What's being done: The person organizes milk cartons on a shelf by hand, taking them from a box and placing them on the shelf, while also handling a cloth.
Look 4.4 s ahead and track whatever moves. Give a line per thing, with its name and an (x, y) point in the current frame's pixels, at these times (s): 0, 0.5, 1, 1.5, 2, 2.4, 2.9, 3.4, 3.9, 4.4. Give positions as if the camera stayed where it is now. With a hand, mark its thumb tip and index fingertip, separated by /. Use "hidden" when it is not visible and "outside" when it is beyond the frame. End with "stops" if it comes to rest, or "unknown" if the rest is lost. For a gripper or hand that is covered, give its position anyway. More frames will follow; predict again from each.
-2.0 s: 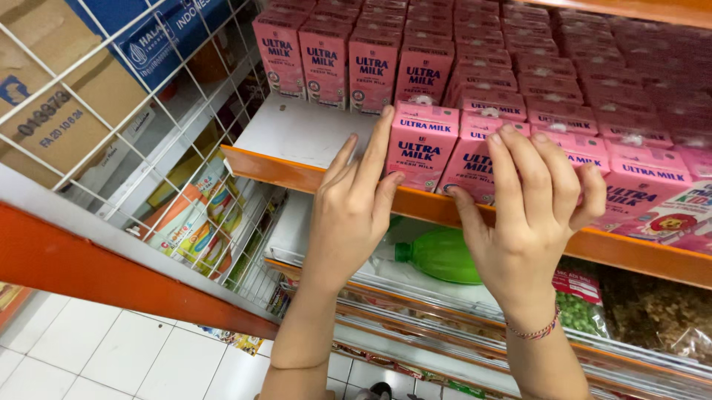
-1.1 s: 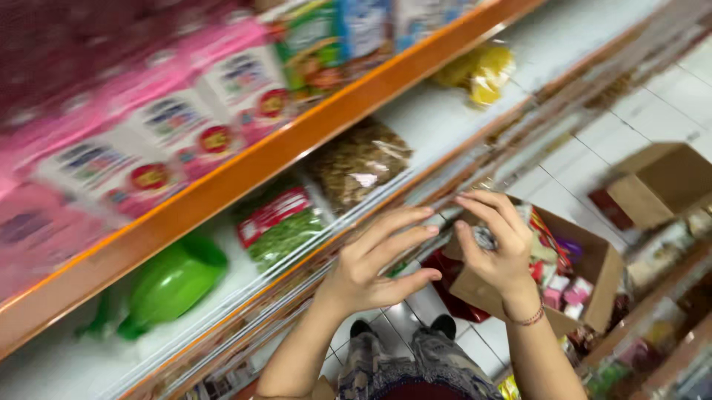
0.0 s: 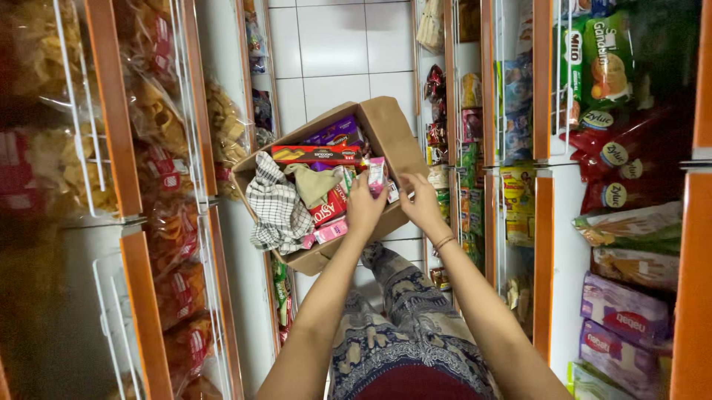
pink and white Mimi Kids milk carton: (376, 174) (369, 191) (298, 235) outside outside outside hidden hidden hidden hidden
left hand: (388, 187)/(369, 169) (365, 194)/(355, 166) (301, 286)/(254, 222) outside outside outside unknown
right hand: (402, 189)/(401, 173) (377, 204)/(377, 171) (307, 245)/(294, 218) outside outside outside unknown

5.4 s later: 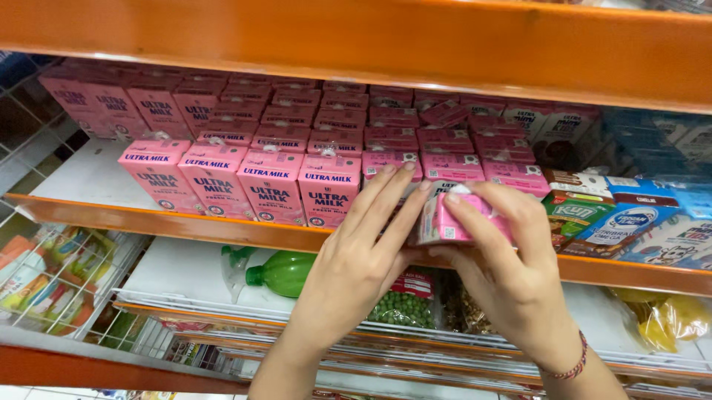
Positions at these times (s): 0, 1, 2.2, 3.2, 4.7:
pink and white Mimi Kids milk carton: (458, 217) (448, 208) (613, 284) stops
left hand: (406, 253)/(423, 185) (394, 244)/(407, 195) (476, 290)/(487, 271) outside outside
right hand: (442, 250)/(452, 199) (443, 246)/(463, 190) (485, 279)/(496, 258) outside outside

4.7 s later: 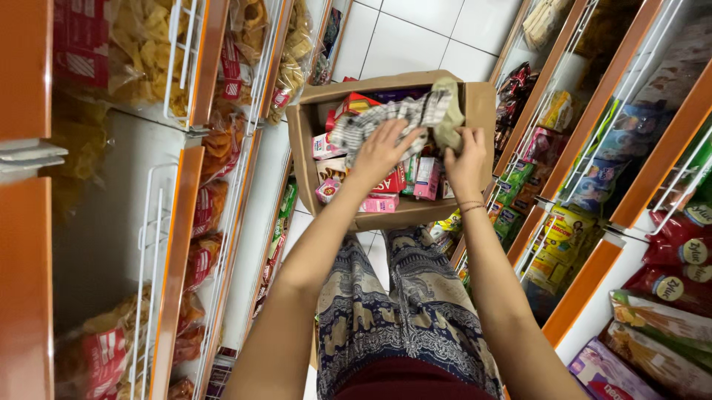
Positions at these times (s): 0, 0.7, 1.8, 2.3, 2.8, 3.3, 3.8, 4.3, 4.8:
pink and white Mimi Kids milk carton: (327, 146) (324, 148) (265, 329) outside hidden hidden hidden hidden hidden
black and white checkered cloth: (387, 120) (401, 136) (450, 156) stops
left hand: (395, 147)/(417, 125) (339, 165)/(339, 130) (296, 389)/outside outside unknown
right hand: (448, 148)/(457, 126) (422, 145)/(428, 127) (287, 295)/(255, 258) outside outside unknown

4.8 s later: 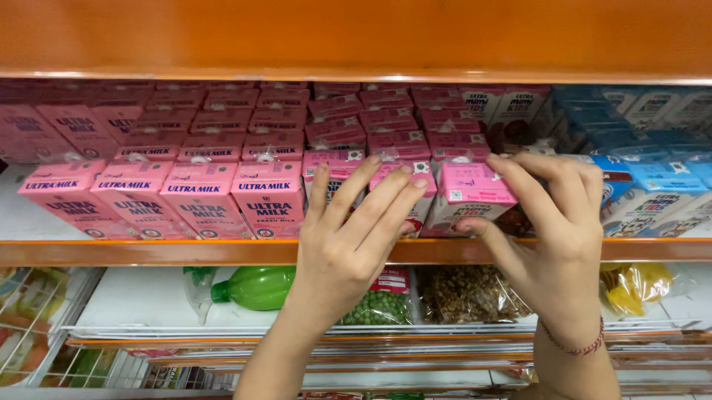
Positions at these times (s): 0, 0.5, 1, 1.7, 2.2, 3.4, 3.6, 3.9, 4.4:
pink and white Mimi Kids milk carton: (467, 197) (463, 192) (523, 180) stops
pink and white Mimi Kids milk carton: hidden hidden hidden hidden hidden outside outside outside (601, 396)
left hand: (408, 224)/(418, 183) (406, 215)/(414, 173) (414, 261)/(429, 242) (519, 343)/(541, 326) outside outside outside outside outside/(591, 379)
right hand: (461, 221)/(493, 164) (452, 213)/(487, 171) (464, 218)/(502, 173) (565, 324)/(598, 306) outside outside outside outside outside/(607, 385)

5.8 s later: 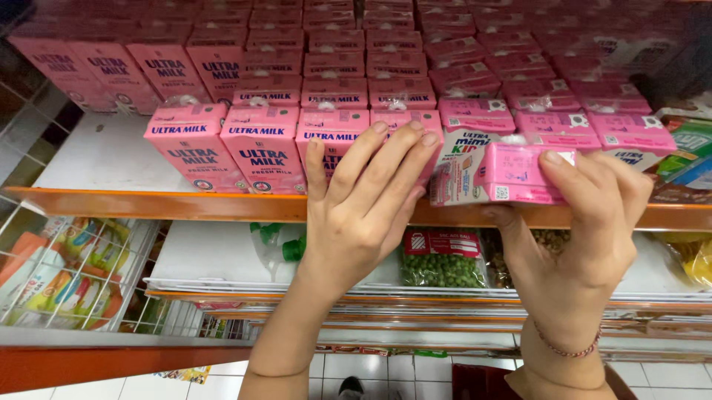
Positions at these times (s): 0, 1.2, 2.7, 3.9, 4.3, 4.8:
pink and white Mimi Kids milk carton: (501, 176) (508, 155) hidden hidden hidden hidden
left hand: (416, 180)/(427, 136) (444, 186)/(462, 147) outside outside outside outside
right hand: (498, 200)/(546, 167) (479, 189)/(526, 139) outside outside outside outside

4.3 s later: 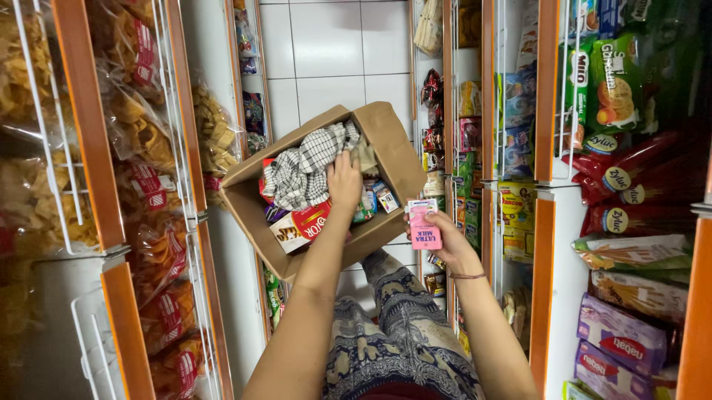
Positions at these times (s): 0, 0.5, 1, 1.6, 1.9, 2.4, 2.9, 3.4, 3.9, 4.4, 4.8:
pink Ultra Milk carton: (424, 223) (415, 228) (398, 236) (368, 280) (336, 343) (336, 309) (289, 339) (346, 244) (440, 195) (430, 196) (393, 195)
pale green cloth: (363, 159) (402, 203) (361, 350) outside (247, 382) outside (224, 375) (316, 360) (366, 215) (361, 212) (361, 212)
black and white checkered cloth: (308, 167) (308, 167) (308, 167) (308, 167) (308, 167) (308, 167) (308, 167) (308, 167) (308, 167) (324, 154) (321, 186)
left hand: (357, 167)/(355, 147) (417, 225)/(392, 174) (382, 324)/(374, 303) (352, 395)/(348, 366) (293, 383)/(280, 342) (337, 391)/(320, 362) (291, 354)/(273, 313) (357, 344)/(332, 313) (377, 227)/(362, 195) (315, 182)/(301, 165) (300, 229)/(298, 210)
right hand: (426, 213)/(412, 206) (417, 203)/(390, 186) (437, 215)/(396, 183) (412, 234)/(349, 239) (335, 321)/(314, 283) (355, 284)/(334, 268) (310, 307)/(298, 279) (370, 226)/(333, 220) (470, 177)/(428, 174) (447, 179)/(420, 176) (395, 177)/(384, 173)

